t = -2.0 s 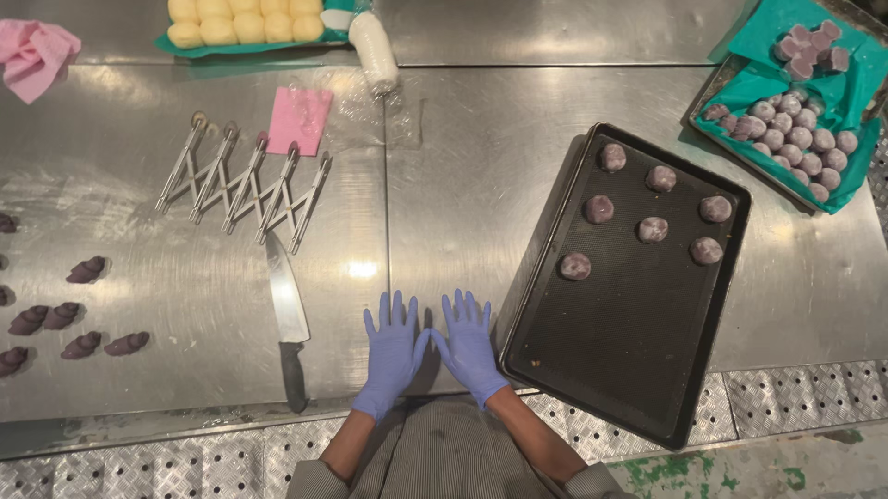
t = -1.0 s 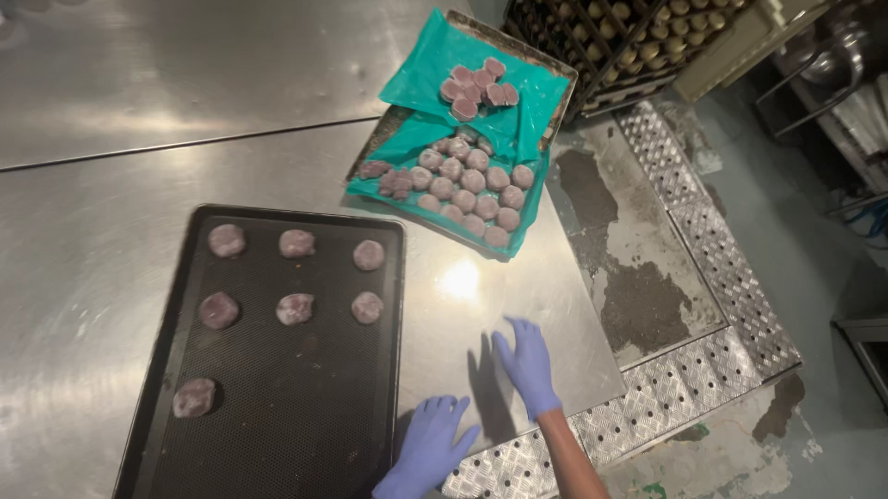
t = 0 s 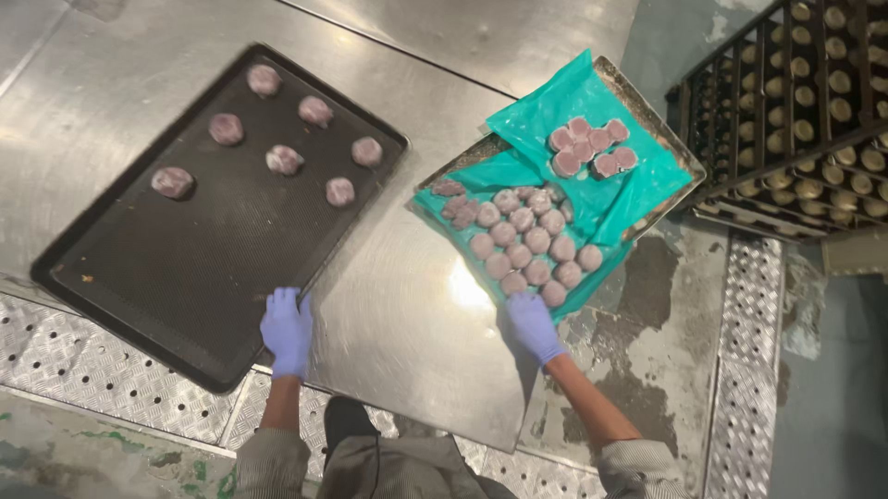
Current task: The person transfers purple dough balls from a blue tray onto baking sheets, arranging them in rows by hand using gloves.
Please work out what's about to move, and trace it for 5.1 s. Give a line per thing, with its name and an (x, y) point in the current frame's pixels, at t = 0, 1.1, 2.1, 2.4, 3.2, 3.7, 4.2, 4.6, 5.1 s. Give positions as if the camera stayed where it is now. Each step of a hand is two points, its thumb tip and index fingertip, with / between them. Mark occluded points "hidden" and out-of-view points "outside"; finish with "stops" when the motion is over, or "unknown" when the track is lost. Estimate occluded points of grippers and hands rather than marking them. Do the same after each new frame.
tray lined with teal plastic: (558, 187) (511, 245) stops
purple dough ball: hidden hidden (283, 241) (312, 163) (286, 180) stops
purple dough ball: hidden (585, 251) (316, 236) (358, 193) (348, 192) stops
clump of flat purple dough pieces: (583, 144) (583, 144) (583, 144) (583, 144) (515, 194) (269, 205) (203, 178) (162, 174) (162, 168)
purple dough ball: hidden hidden hidden hidden hidden (272, 270) (201, 213) (207, 221) (207, 221)
left hand: (306, 295)/(297, 294) (439, 284)/(438, 243) (285, 204)/(283, 210) (308, 167)/(305, 152) (394, 198)/(399, 185) (260, 231)/(250, 223) (190, 214)/(163, 158) (222, 208)/(230, 215) (190, 193)/(207, 210)
right hand: (504, 320)/(510, 313) (558, 256)/(604, 259) (321, 212)/(314, 236) (363, 195)/(395, 205) (515, 227)/(528, 241) (318, 259)/(335, 263) (255, 230)/(276, 229) (227, 234)/(251, 217) (264, 227)/(263, 211)

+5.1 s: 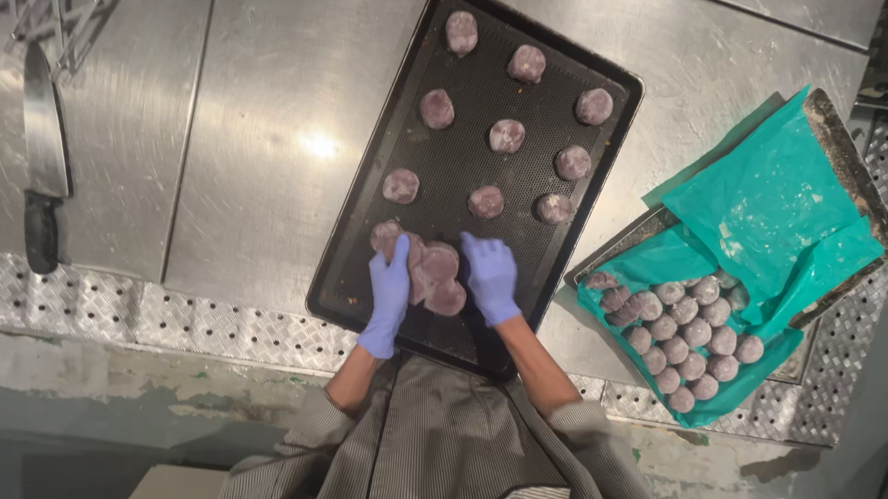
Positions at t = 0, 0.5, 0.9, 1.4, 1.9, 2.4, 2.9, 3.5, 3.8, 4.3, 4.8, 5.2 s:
purple dough ball: (401, 186) (401, 186) (401, 186) (401, 186) (401, 186) (401, 186) (401, 186) (401, 186) (401, 186) (401, 186) (430, 172) (421, 179)
purple dough ball: (486, 201) (486, 201) (486, 201) (486, 201) (486, 201) (486, 201) (486, 201) (486, 201) (486, 201) (486, 201) (510, 198) (506, 209)
clump of flat purple dough pieces: (430, 274) (432, 281) (461, 302) (420, 313) (384, 293) hidden hidden hidden hidden hidden hidden hidden
purple dough ball: (387, 236) (387, 236) (387, 236) (387, 236) (387, 236) (387, 236) (387, 236) (387, 236) (387, 236) (387, 236) (387, 236) (407, 239)
purple dough ball: (475, 249) (487, 264) stops
purple dough ball: hidden hidden hidden (535, 302) (534, 287) (532, 272) (538, 267) stops
purple dough ball: hidden hidden hidden (529, 333) (527, 321) hidden hidden (478, 329) (476, 322) (486, 328) stops
left hand: (406, 243)/(416, 250) (399, 251)/(397, 249) (441, 266)/(445, 271) (405, 273)/(426, 287) (388, 280)/(376, 280) (383, 302)/(403, 280) (407, 324)/(382, 276) (476, 322)/(457, 300) (457, 334)/(460, 316) (431, 250)/(407, 215) (434, 191)/(426, 153) (419, 257)/(413, 218)
right hand: (472, 259)/(466, 238) (470, 285)/(468, 251) (476, 285)/(470, 284) (554, 283)/(527, 301) (540, 273)/(527, 283) (523, 291)/(540, 261) (442, 315)/(464, 295) (466, 341)/(462, 332) (463, 335)/(464, 311) (498, 288)/(516, 261) (495, 210)/(522, 178) (559, 222)/(585, 196)

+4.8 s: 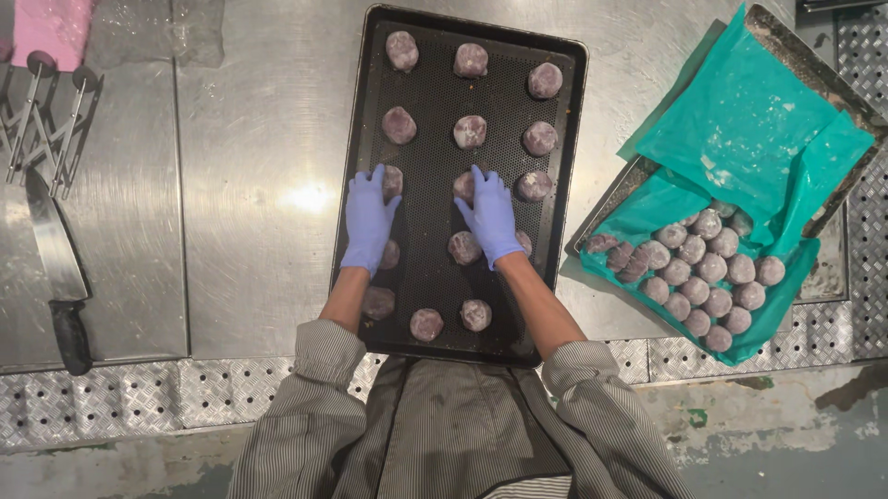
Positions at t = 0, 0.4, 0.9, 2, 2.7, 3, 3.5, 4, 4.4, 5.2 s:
black perforated baking sheet: (461, 183) (461, 183) (461, 183) (461, 183) (439, 204) (453, 223) (457, 234) (323, 228) (242, 227) (170, 190)
purple dough ball: (466, 186) (90, 196) stops
purple dough ball: (534, 184) (527, 185) (151, 185) stops
purple dough ball: (387, 254) (387, 251) (97, 271) stops
purple dough ball: (522, 244) (522, 244) (509, 251) (249, 234) stops
purple dough ball: (377, 302) (377, 302) (377, 302) (370, 304) (101, 326) stops
purple dough ball: (426, 324) (426, 324) (425, 325) (184, 322) stops
purple dough ball: (475, 315) (475, 315) (475, 315) (497, 319) (251, 312) stops
left hand: (397, 199)/(379, 165) (397, 263)/(382, 228) (424, 343)/(428, 311) (371, 326)/(366, 289) (429, 341)/(413, 305) (318, 305)/(311, 303) (313, 318)/(309, 317) (206, 362)/(209, 361) (146, 352)/(150, 354) (65, 300)/(61, 308)
right hand: (457, 201)/(473, 164) (522, 196)/(539, 165) (496, 263)/(512, 232) (492, 336)/(500, 304) (530, 298)/(540, 301) (543, 294)/(551, 305) (551, 297)/(550, 299) (443, 271)/(458, 286) (353, 251)/(366, 263) (263, 261)/(294, 273)

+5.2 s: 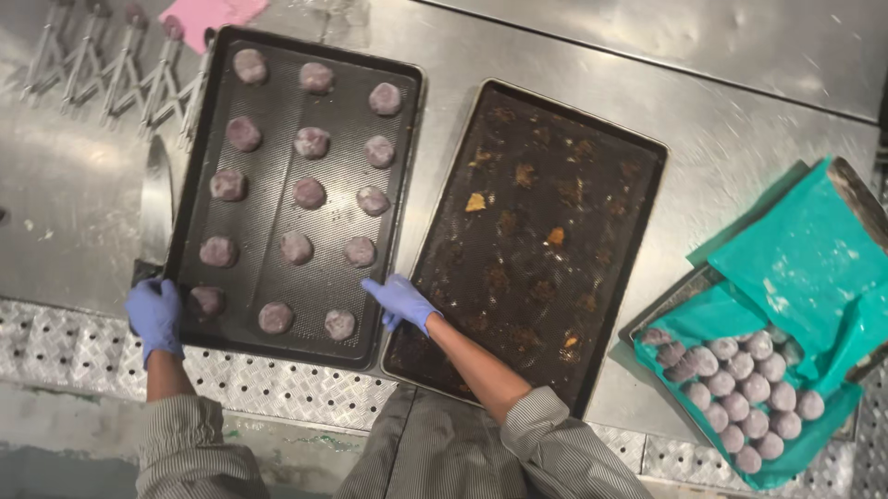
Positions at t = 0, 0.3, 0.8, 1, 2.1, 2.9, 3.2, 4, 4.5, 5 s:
left hand: (169, 271)/(160, 277) (216, 274)/(193, 264) (437, 315)/(431, 299) (479, 322)/(469, 297) (482, 324)/(469, 294) (483, 323)/(470, 293) (484, 329)/(468, 294) stops
right hand: (366, 281)/(386, 298) (461, 212)/(476, 184) (462, 213)/(471, 206) (474, 209)/(477, 203) (473, 205)/(483, 201) (478, 201)/(486, 197) (474, 204)/(479, 193) (474, 200)/(476, 191) (478, 208)/(481, 201) (483, 216)/(489, 211)

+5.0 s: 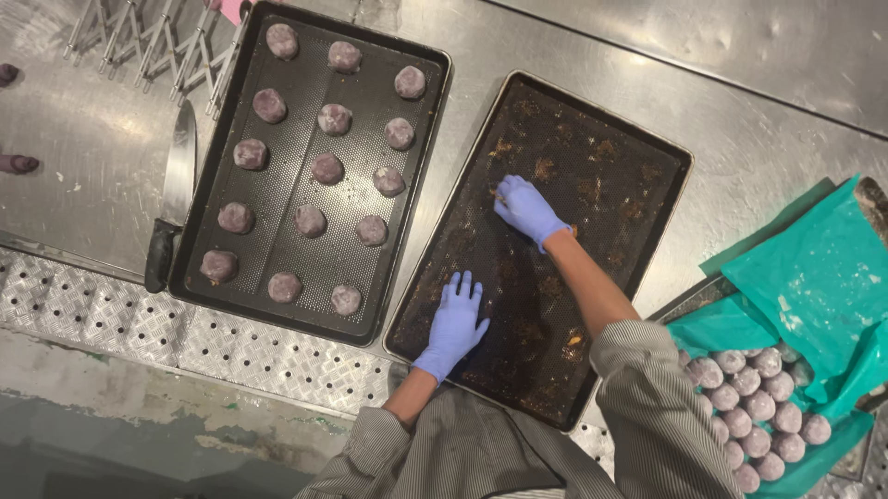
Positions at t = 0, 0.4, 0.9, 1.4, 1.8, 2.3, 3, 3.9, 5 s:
orange baked crumb: (495, 194) (507, 209) (643, 249) (794, 292) stops
purple dough ball: hidden hidden hidden hidden hidden (725, 349) (735, 354) (441, 333) (414, 336)
purple dough ball: hidden hidden hidden hidden hidden (731, 337) (748, 357) (558, 371) (488, 362)
left hand: (487, 323)/(477, 284) (490, 313)/(476, 285) (597, 349)/(598, 335) (683, 374)/(703, 357) (719, 371)/(721, 334) (725, 357)/(710, 325) (725, 371)/(729, 346) (459, 333)/(436, 324) (666, 428)/(679, 394)
right hand: (498, 207)/(504, 203) (509, 216)/(504, 207) (705, 337)/(706, 329) (750, 378)/(750, 375) (766, 351)/(799, 342) (731, 354)/(748, 351) (736, 364)/(734, 360) (545, 382)/(553, 361) (759, 401)/(788, 401)

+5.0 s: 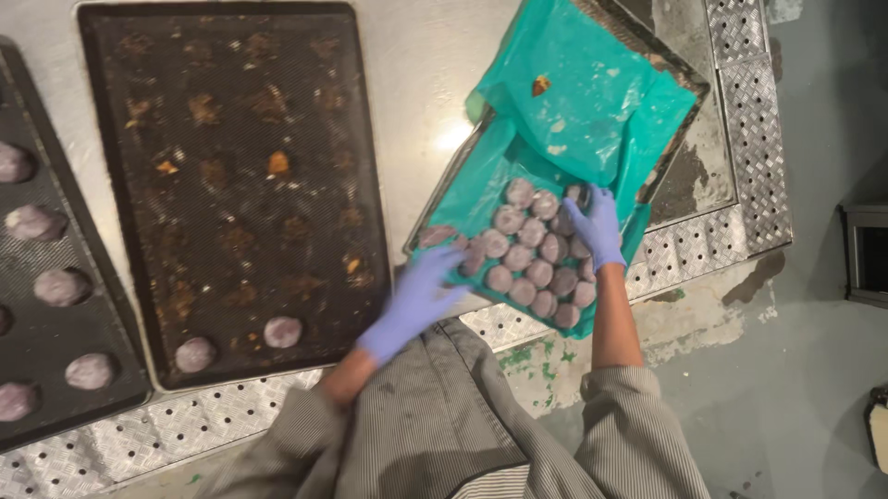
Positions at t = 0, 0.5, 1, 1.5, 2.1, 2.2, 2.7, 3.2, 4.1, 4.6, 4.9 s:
purple dough ball: (577, 195) (581, 195) (606, 195) (616, 197) (406, 304) (368, 334) (357, 341) stops
clump of purple dough balls: (527, 215) (549, 222) (556, 221) (552, 210) (290, 251) (247, 276) (245, 297) (267, 278) (221, 299) (200, 307) (200, 307)
pair of purple dough balls: hidden hidden hidden hidden hidden hidden hidden hidden (328, 237) (333, 257) (338, 259)
left hand: (466, 291)/(463, 253) (543, 211)/(527, 187) (564, 182)/(546, 194) (568, 181)/(552, 185) (213, 266)/(239, 269) (183, 295)/(212, 299) (180, 277)/(200, 279) (208, 255)/(234, 272) (186, 263)/(200, 283) (321, 279)/(322, 233) (320, 279)/(315, 261)
right hand: (564, 199)/(585, 182) (561, 197)/(576, 196) (587, 187)/(599, 187) (605, 184)/(625, 190) (406, 311)/(404, 289) (373, 346)/(364, 318) (283, 268)/(293, 248) (299, 243)/(307, 253) (334, 260)/(346, 220) (328, 275)/(334, 244) (330, 274)/(349, 251)

